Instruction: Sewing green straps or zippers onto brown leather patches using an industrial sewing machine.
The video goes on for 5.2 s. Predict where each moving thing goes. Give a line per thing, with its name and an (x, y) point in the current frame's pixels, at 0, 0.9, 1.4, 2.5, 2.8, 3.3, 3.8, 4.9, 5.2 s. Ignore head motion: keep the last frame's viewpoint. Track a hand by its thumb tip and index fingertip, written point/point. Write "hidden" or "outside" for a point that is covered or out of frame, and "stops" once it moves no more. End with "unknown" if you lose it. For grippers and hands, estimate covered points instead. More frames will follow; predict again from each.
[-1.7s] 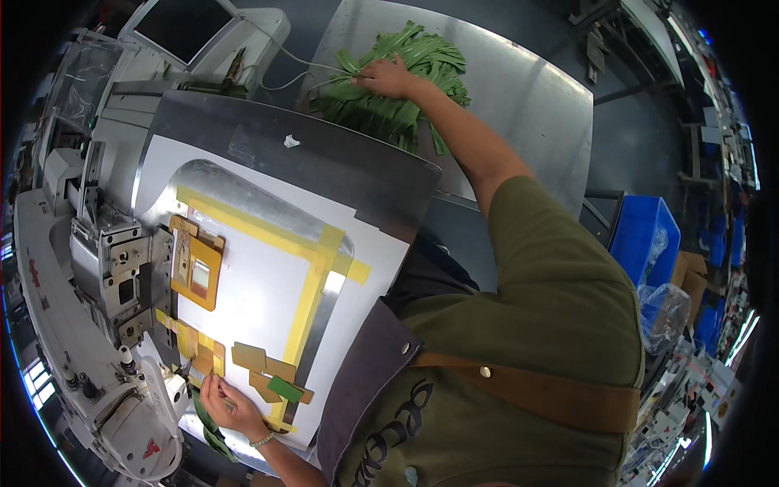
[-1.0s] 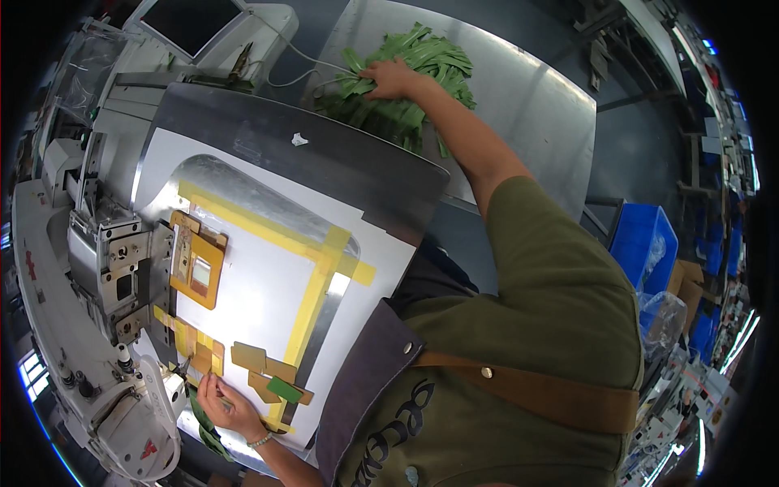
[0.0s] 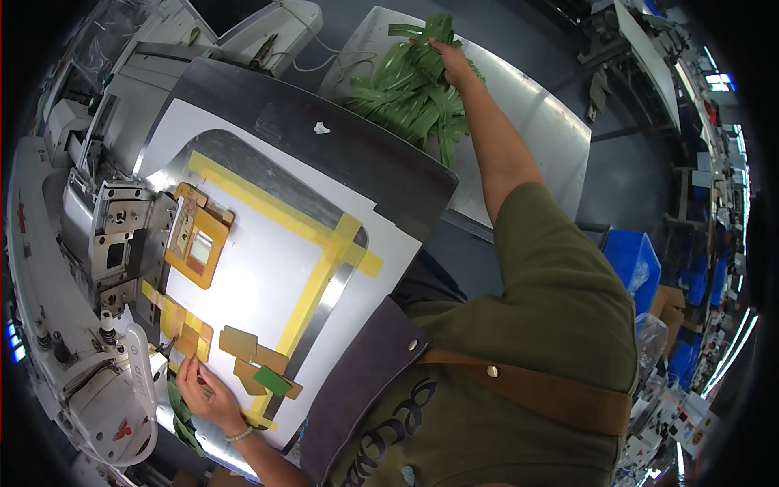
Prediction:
large bundle of green zippers: (416, 73) outside (177, 176) (195, 167) (161, 236) (157, 240) (176, 179) (190, 186) (190, 186)
small bunch of green zippers: hidden (379, 116) (379, 116) (379, 116) (379, 116) (379, 116) (379, 116) (394, 101) (408, 93)
left hand: (197, 367)/(192, 359) (204, 359)/(195, 349) stops
right hand: (428, 38)/(423, 39) outside (132, 234)/(93, 230) (141, 278)/(126, 273) (43, 191)/(40, 194) unknown

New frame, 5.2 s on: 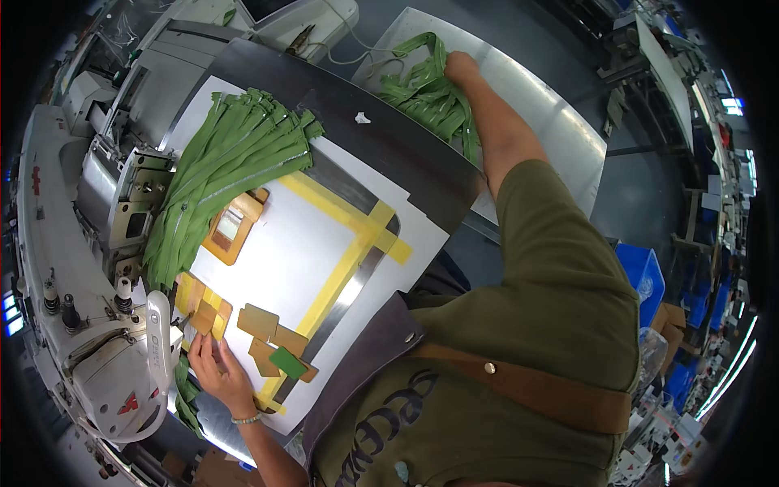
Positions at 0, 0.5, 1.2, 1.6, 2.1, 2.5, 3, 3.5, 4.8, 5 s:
small bunch of green zippers: (431, 93) (443, 87) (427, 125) stops
single green zipper: hidden hidden hidden hidden hidden (198, 176) (226, 256) (223, 258) stops
left hand: (219, 344)/(206, 335) (220, 338)/(207, 327) (224, 338)/(211, 328) (225, 339)/(215, 330) (212, 351)/(206, 345) (219, 354)/(214, 351) (224, 329)/(213, 325) (230, 324)/(215, 315) stops

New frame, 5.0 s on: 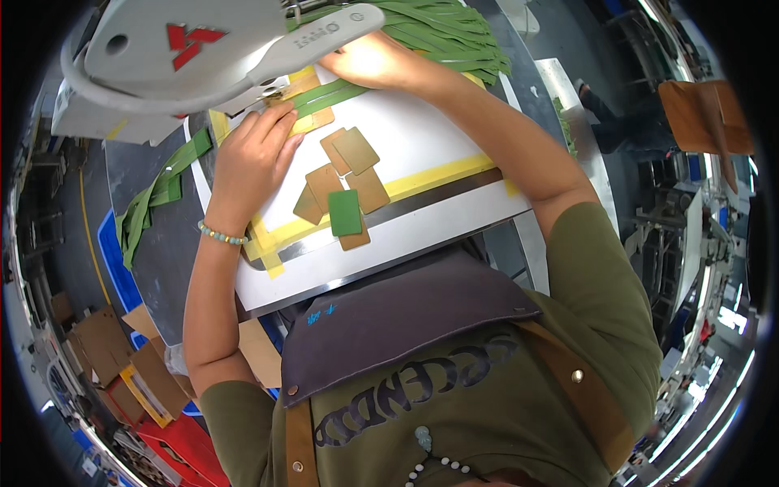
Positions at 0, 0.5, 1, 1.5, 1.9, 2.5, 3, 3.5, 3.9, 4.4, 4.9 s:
single green zipper: (359, 85) (369, 82) (345, 94) (357, 87) (362, 81) (358, 81) (350, 86) (398, 69) (398, 70) (417, 64) (404, 67)
left hand: (297, 137)/(294, 115) (295, 136)/(292, 116) (295, 137)/(291, 115) (298, 142)/(297, 117) (299, 141)/(295, 118) (301, 144)/(303, 116) (301, 143)/(304, 122) (274, 151)/(275, 125) (289, 159)/(290, 116) (298, 149)/(296, 118) (298, 146)/(297, 119)
right hand: (324, 51)/(310, 48) (318, 16)/(295, 31) (339, 89)/(323, 90) (355, 99)/(341, 95) (371, 104)/(350, 92) (364, 112)/(340, 96) (355, 121)/(328, 107) (342, 146)/(310, 119) (342, 163)/(308, 128) (348, 116)/(330, 100) (337, 137)/(318, 114)

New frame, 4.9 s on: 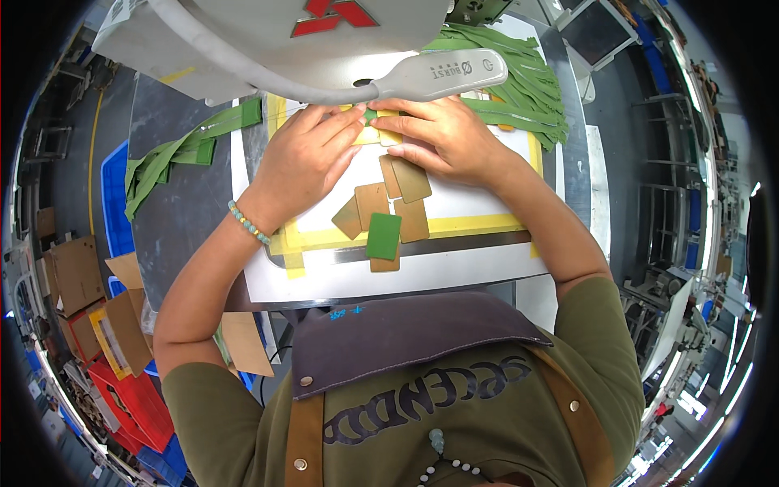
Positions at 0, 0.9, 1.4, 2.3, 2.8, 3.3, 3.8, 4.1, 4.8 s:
single green zipper: (481, 110) (492, 110) (487, 108) (488, 109) (491, 102) (491, 102) (434, 97) (450, 131) (252, 185)
yellow taped sewing template: (375, 124) (374, 121) (373, 119) (372, 118) (371, 111) (364, 113) (365, 110) (373, 127) (375, 122)
tan and green leather patch: (370, 116) (367, 112) (368, 110) (366, 110) (367, 104) (362, 107) (361, 105) (369, 122) (320, 123)
left hand: (350, 151)/(358, 123) (345, 144)/(363, 124) (341, 143)/(363, 124) (343, 145)/(363, 125) (339, 137)/(358, 117) (322, 134)/(339, 111) (308, 113)/(309, 98) (324, 130)/(326, 109) (269, 129)/(310, 115)
right hand: (393, 155)/(382, 125) (407, 143)/(402, 130) (402, 142)/(396, 130) (400, 144)/(394, 132) (398, 135)/(391, 121) (401, 132)/(399, 117) (415, 94)/(422, 84) (413, 126)/(429, 124) (372, 209)/(362, 177)

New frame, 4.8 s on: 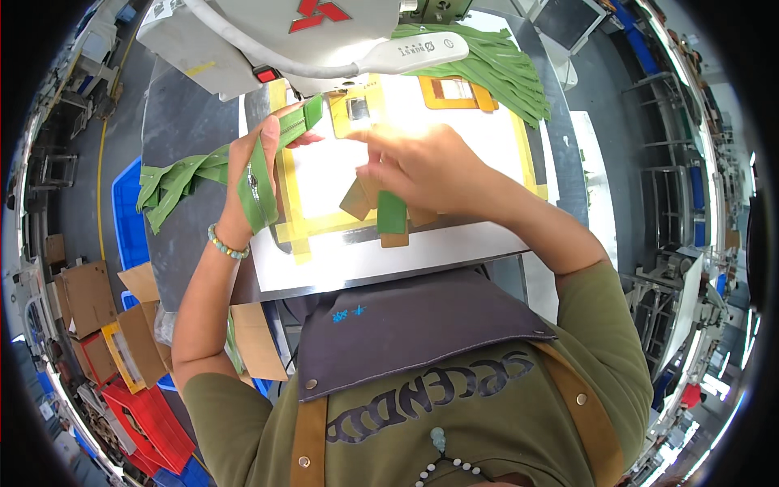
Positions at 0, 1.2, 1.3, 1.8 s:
single green zipper: (258, 170) (202, 146) stops
tan and green leather patch: (313, 111) (279, 118) stops
tan leather patch: (406, 153) (406, 153) (406, 153) (419, 133)
left hand: (271, 114)/(305, 108) (117, 181)/(115, 172) (111, 169)/(106, 160) (367, 181)/(365, 158)
right hand: (363, 180)/(353, 156) (434, 142)/(426, 123) (429, 164)/(423, 138) (423, 131)/(420, 117)

